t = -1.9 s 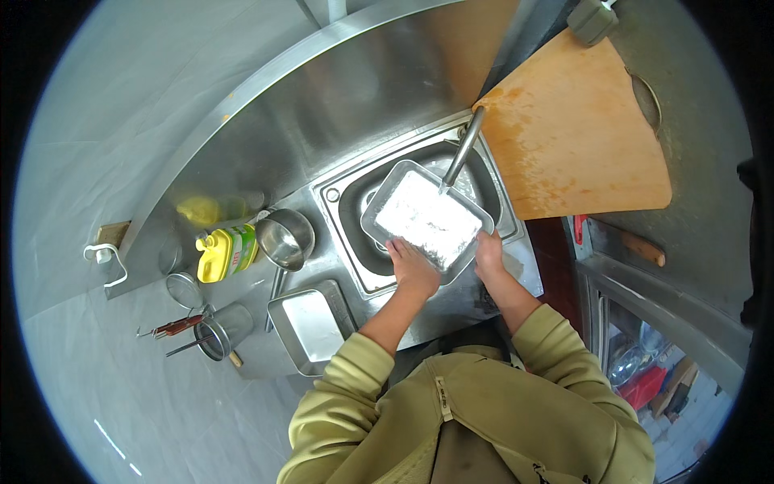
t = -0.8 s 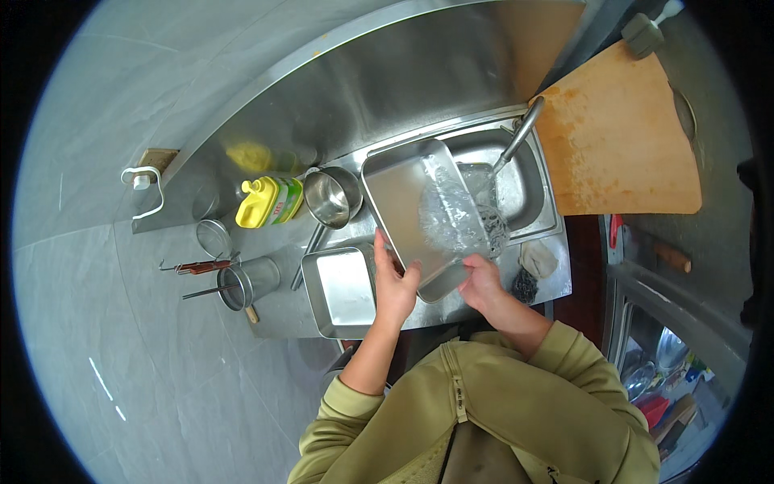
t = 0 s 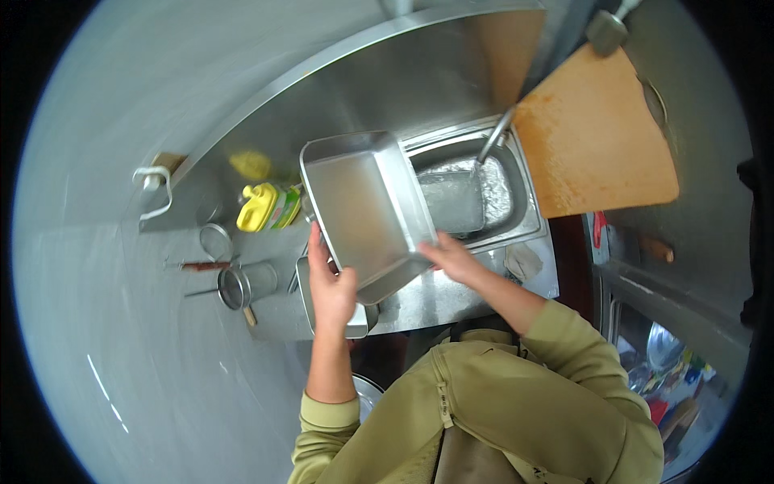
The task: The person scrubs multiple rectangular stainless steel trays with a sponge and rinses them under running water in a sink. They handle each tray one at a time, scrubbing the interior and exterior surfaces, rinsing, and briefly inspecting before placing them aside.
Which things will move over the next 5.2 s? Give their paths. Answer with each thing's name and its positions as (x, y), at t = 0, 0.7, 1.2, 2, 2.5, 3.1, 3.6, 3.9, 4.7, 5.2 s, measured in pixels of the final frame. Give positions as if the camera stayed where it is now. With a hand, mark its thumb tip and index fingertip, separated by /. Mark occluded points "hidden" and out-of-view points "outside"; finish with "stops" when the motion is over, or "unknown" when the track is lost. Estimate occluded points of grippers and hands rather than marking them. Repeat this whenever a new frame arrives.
rectangular stainless steel tray: (366, 214) (366, 322) (407, 337) (391, 361) (394, 358) (394, 350) (379, 356) (380, 352) (397, 339) (411, 296)
left hand: (353, 262)/(317, 223) (334, 386)/(324, 322) (354, 397)/(339, 333) (352, 415)/(325, 353) (351, 413)/(329, 350) (354, 409)/(328, 348) (343, 415)/(322, 351) (343, 412)/(322, 351) (357, 396)/(334, 340) (389, 351)/(379, 317)
right hand: (417, 247)/(422, 240) (443, 418)/(479, 302) (361, 396)/(328, 349) (364, 406)/(332, 368) (365, 401)/(335, 365) (353, 382)/(332, 350) (357, 385)/(332, 348) (354, 388)/(332, 350) (373, 366)/(334, 317) (480, 325)/(470, 316)

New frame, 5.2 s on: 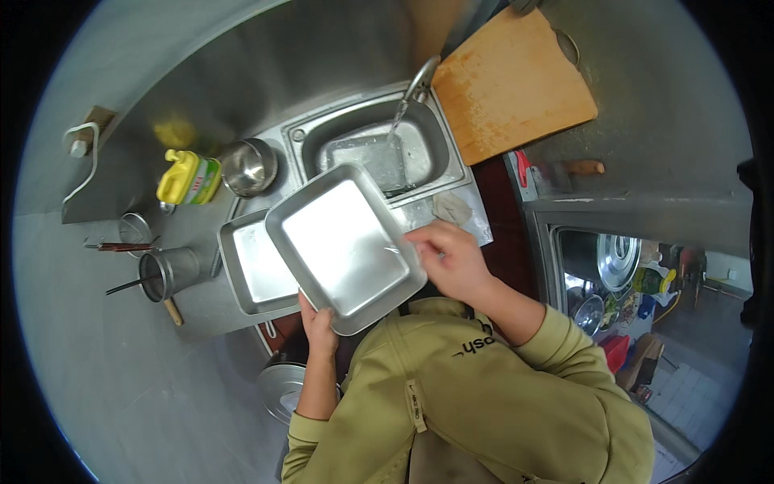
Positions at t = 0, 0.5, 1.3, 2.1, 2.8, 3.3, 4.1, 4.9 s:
rectangular stainless steel tray: (345, 247) (385, 264) (391, 254) (390, 254) (390, 254) (388, 252) (392, 252) (395, 252)
beige sponge cloth: (451, 208) (443, 205) (363, 246) (369, 256) (388, 233) (389, 252) (366, 228) (376, 235)
left hand: (330, 311)/(312, 276) (366, 297)/(360, 283) (360, 268)/(351, 254) (360, 268)/(349, 255) (360, 266)/(350, 254) (359, 267)/(349, 254) (363, 266)/(352, 250) (366, 264)/(355, 249)
right hand: (426, 253)/(414, 244) (449, 210)/(451, 198) (376, 257)/(364, 239) (378, 257)/(367, 240) (386, 248)/(382, 228) (399, 259)/(398, 237) (374, 252)/(363, 235) (374, 249)/(369, 230)

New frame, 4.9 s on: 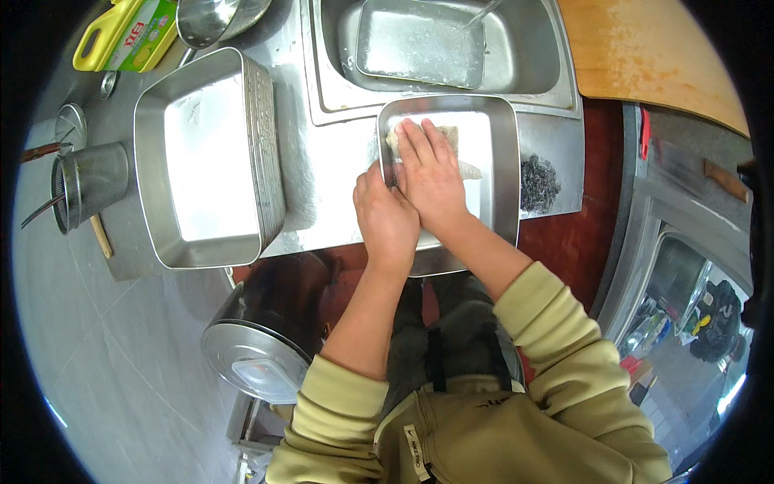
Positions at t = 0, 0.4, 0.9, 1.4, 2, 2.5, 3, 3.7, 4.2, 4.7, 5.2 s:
beige sponge cloth: (429, 146) (467, 166) (411, 144) (423, 147) (470, 238) (476, 230) (405, 179) (398, 127) (450, 123) (456, 122) (395, 124)
right hand: (410, 171)/(411, 137) (444, 193)/(466, 151) (405, 176)/(395, 146) (434, 169)/(430, 133) (470, 251)/(473, 243) (480, 234)/(481, 232) (423, 171)/(418, 165) (400, 136)/(403, 135) (467, 109)/(471, 111) (462, 106)/(463, 107) (406, 140)/(406, 139)

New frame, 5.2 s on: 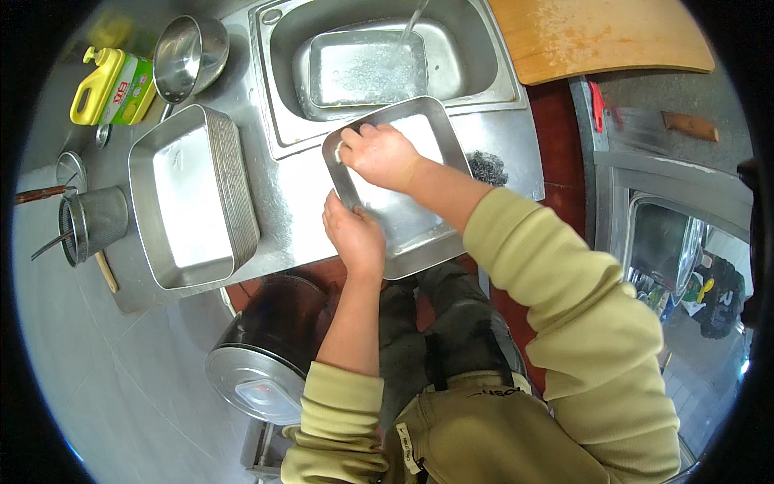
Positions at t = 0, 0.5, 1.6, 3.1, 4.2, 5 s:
rectangular stainless steel tray: (400, 186) (410, 188) (396, 193) (390, 52) (414, 72) (406, 38)
beige sponge cloth: (347, 148) hidden (381, 204) hidden (500, 45) (500, 45)
left hand: (357, 213)/(338, 191) (360, 211)/(343, 185) (348, 214)/(336, 193) (366, 109)/(356, 90) (394, 142)/(397, 138) (345, 72)/(336, 53)
right hand: (359, 160)/(359, 159) (430, 141)/(430, 135) (387, 204)/(386, 201) (447, 86)/(438, 74) (483, 86)/(469, 59) (433, 69)/(429, 69)

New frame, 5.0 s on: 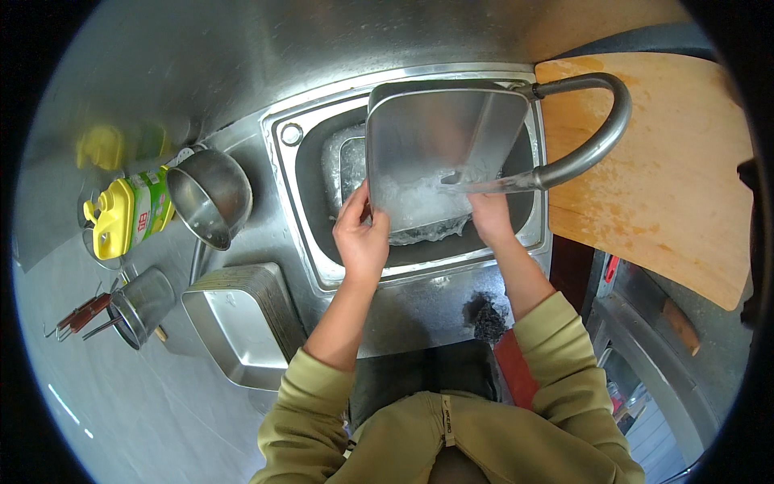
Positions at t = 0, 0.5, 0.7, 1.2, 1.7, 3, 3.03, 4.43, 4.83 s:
rectangular stainless steel tray: (444, 155) (406, 188) (396, 194) (397, 199) (380, 209) (396, 367) (397, 375) outside outside
left hand: (378, 208)/(367, 181) (370, 256)/(351, 217) (368, 269)/(350, 230) (373, 279)/(348, 237) (377, 294)/(332, 240) outside/(313, 380) outside/(308, 399) outside outside
right hand: (467, 187)/(463, 182) (452, 218)/(449, 209) (456, 224)/(451, 216) (452, 217)/(447, 213) (430, 180)/(424, 169) (435, 340)/(408, 332) (432, 345)/(402, 335) outside/(518, 461) outside/(519, 467)

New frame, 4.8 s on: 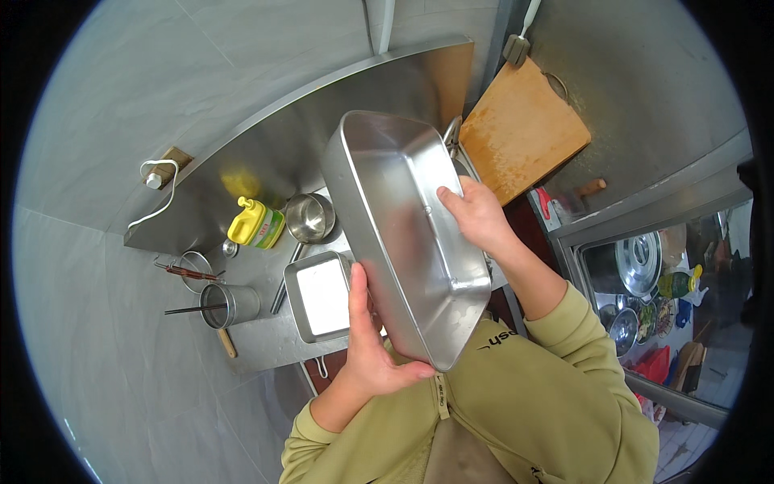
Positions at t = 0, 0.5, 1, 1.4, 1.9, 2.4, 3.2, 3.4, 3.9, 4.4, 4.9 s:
rectangular stainless steel tray: (409, 236) (405, 231) (402, 205) (392, 227) (415, 210) (419, 207) (430, 215) (428, 216) (420, 222) (428, 243) (412, 235)
left hand: (443, 377)/(351, 267) (409, 355)/(331, 257) (354, 297)/(352, 256) (414, 240)/(421, 225) (413, 223)/(430, 217) (405, 232)/(421, 235) (426, 225)/(440, 232) (427, 226)/(441, 233) (427, 228)/(433, 231) (430, 272)/(433, 266) (410, 258)/(412, 248)
right hand: (440, 188)/(445, 198) (466, 185)/(461, 198) (498, 178)/(465, 164) (436, 282)/(418, 240) (437, 252)/(423, 206) (445, 188)/(446, 131) (444, 172)/(449, 117) (449, 178)/(449, 118) (449, 217)/(453, 169) (444, 243)/(429, 236) (491, 236)/(488, 230)

